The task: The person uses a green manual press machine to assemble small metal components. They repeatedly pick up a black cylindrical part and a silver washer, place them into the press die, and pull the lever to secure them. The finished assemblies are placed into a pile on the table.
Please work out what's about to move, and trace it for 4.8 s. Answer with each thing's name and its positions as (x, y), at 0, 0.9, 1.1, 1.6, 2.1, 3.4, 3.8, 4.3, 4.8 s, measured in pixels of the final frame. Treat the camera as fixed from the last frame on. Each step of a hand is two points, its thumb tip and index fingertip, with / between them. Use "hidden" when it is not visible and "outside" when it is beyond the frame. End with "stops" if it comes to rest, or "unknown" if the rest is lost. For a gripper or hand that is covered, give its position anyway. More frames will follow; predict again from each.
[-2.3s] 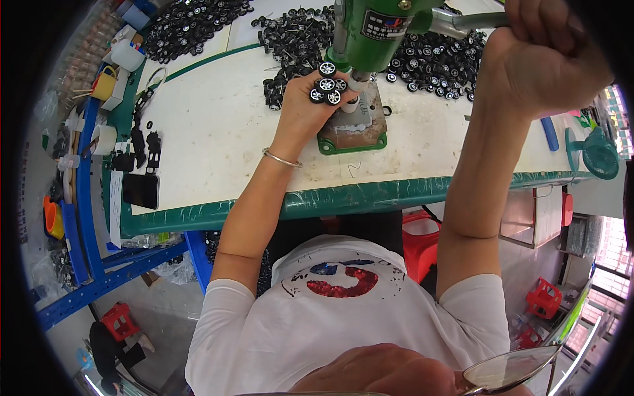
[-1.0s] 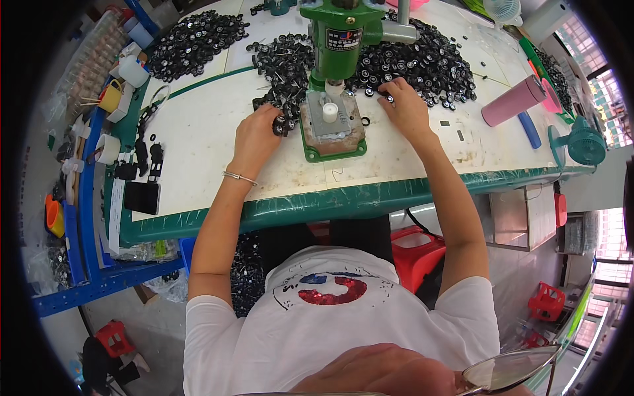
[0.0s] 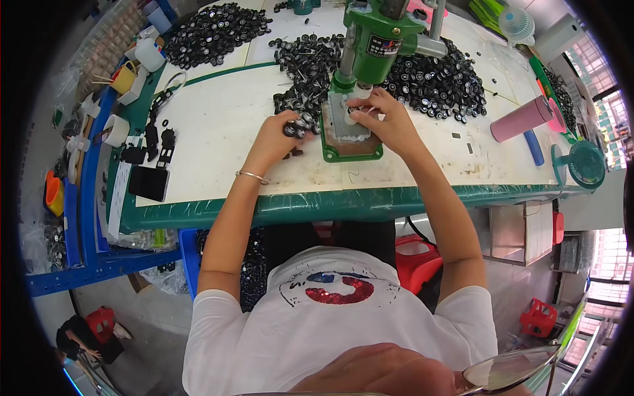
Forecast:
metal press lever: (437, 18) (443, 20) (438, 26) (440, 31) (444, 31) (439, 17) stops
bunch of black wheels on axles: (299, 127) (341, 95) (336, 97) (335, 99) (340, 99) (294, 119) (294, 116) (289, 103) (308, 106)
small black wheel: hidden hidden hidden hidden hidden (399, 101) (355, 106) stops
left hand: (308, 136)/(303, 125) (363, 106)/(358, 92) (357, 110)/(355, 97) (360, 109)/(353, 96) (363, 110)/(358, 99) (291, 112)/(285, 110) (300, 119)/(290, 110) (286, 111)/(279, 107) (329, 116)/(324, 110)
right hand: (356, 116)/(353, 104) outside outside unknown

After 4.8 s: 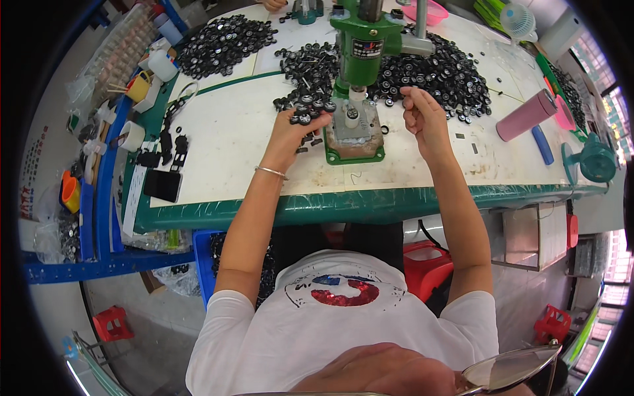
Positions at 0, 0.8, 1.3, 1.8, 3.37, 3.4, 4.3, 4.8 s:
metal press lever: (421, 18) (425, 23) (417, 29) (398, 29) (423, 15) stops
bunch of black wheels on axles: (310, 112) (339, 98) (337, 100) (334, 103) (208, 263) (208, 263) hidden hidden
bunch of black wheels on axles: hidden hidden hidden hidden hidden hidden (278, 127) (299, 107)
small black wheel: hidden hidden hidden hidden hidden hidden (407, 105) (398, 94)
left hand: (330, 120)/(326, 115) (362, 111)/(357, 100) (359, 111)/(353, 101) (358, 113)/(351, 102) (222, 264)/(216, 249) (218, 267)/(211, 252) (275, 125)/(277, 127) (301, 113)/(303, 110)
right hand: (415, 90)/(403, 92) outside outside outside (445, 1)/outside (443, 9)/(430, 7) (407, 110)/(409, 105) (398, 100)/(399, 96)

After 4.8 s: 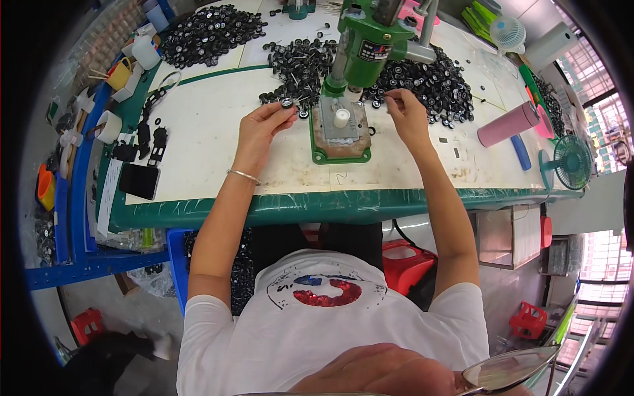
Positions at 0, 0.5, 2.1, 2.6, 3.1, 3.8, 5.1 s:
metal press lever: (429, 22) (429, 22) hidden (437, 46) (432, 32) (427, 25) (427, 25)
bunch of black wheels on axles: (286, 104) (324, 104) (342, 107) (339, 105) (337, 99) (256, 123) (328, 103)
small black wheel: (387, 97) (343, 115) (343, 118) (343, 118) hidden hidden hidden
small black wheel: hidden hidden hidden hidden hidden (402, 112) (342, 116)
left hand: (288, 110)/(290, 107) (323, 111)/(322, 105) (347, 113)/(348, 108) (347, 112)/(345, 93) (342, 101)/(341, 88) (269, 125)/(258, 127) (349, 108)/(349, 101)
right hand: (385, 102)/(386, 99) (348, 111)/(343, 106) unknown

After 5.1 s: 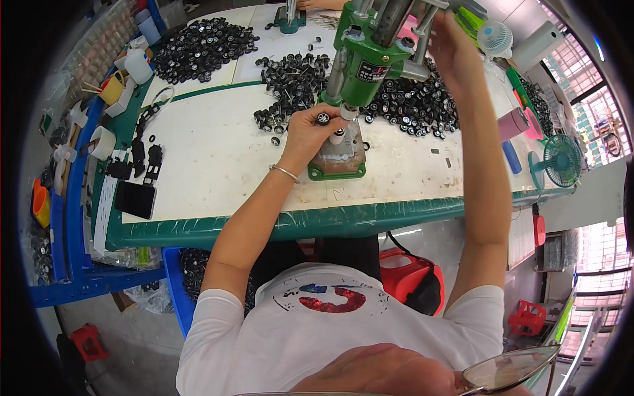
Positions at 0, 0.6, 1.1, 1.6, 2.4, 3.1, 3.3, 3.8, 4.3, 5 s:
metal press lever: (424, 38) (429, 50) (431, 58) (434, 69) (424, 41) (425, 41) (425, 41) (425, 41) (425, 41) (428, 53)
bunch of black wheels on axles: (324, 119) (321, 123) (318, 124) (318, 127) (287, 120) (267, 135) (274, 133) (298, 124) (329, 115) (327, 116)
small black wheel: hidden hidden hidden hidden hidden (395, 120) (387, 115) (339, 130) stops
left hand: (345, 123)/(344, 117) (343, 125)/(342, 120) (342, 127)/(340, 120) (341, 130)/(340, 120) (297, 108)/(297, 102) (280, 141)/(271, 140) (286, 139)/(277, 141) (309, 129)/(308, 122) (347, 126)/(343, 120) (347, 126)/(344, 113)
right hand: outside/(422, 5) outside unknown

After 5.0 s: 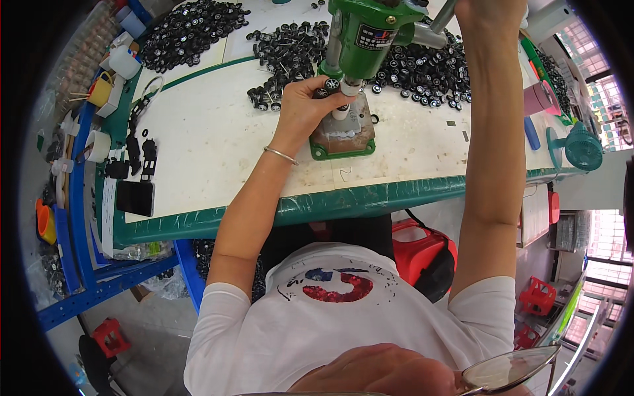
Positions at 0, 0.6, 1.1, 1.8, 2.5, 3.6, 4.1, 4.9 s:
metal press lever: (443, 15) (462, 31) (437, 2) (432, 3) (432, 3) (432, 3) (429, 3) (460, 26)
bunch of black wheels on axles: (328, 89) (328, 93) (282, 93) (292, 111) (285, 104) (315, 95) (313, 95) (319, 91)
small black wheel: hidden hidden hidden (405, 96) (349, 102) (342, 107) stops
left hand: (351, 99)/(347, 84) (353, 101)/(348, 89) (296, 80)/(289, 81) (291, 112)/(295, 102) (281, 109)/(287, 99) (333, 102)/(330, 92) (347, 94)/(346, 90) (342, 98)/(341, 92)

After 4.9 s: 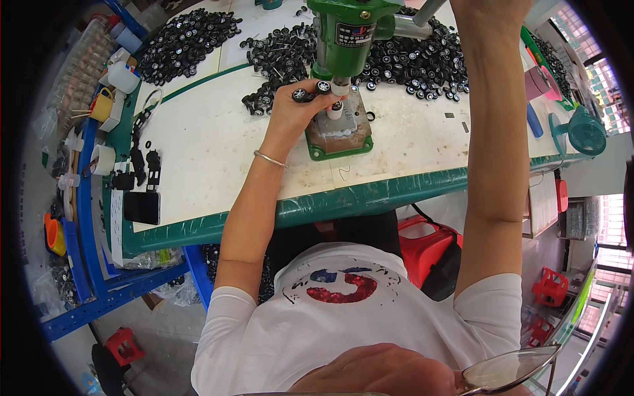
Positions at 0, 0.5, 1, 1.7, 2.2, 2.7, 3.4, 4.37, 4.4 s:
metal press lever: (428, 10) (425, 5) outside outside outside outside outside (424, 14) (419, 13)
bunch of black wheels on axles: (310, 93) (313, 93) (244, 104) (254, 121) (273, 111) (309, 96) (316, 89) stops
small black wheel: hidden hidden hidden (413, 92) (333, 105) (334, 107) (334, 107) hidden hidden
left hand: (333, 98)/(332, 92) (340, 100)/(336, 89) (264, 98)/(265, 107) (268, 112)/(267, 118) (292, 103)/(295, 98) (333, 104)/(328, 100) (341, 97)/(337, 87) stops

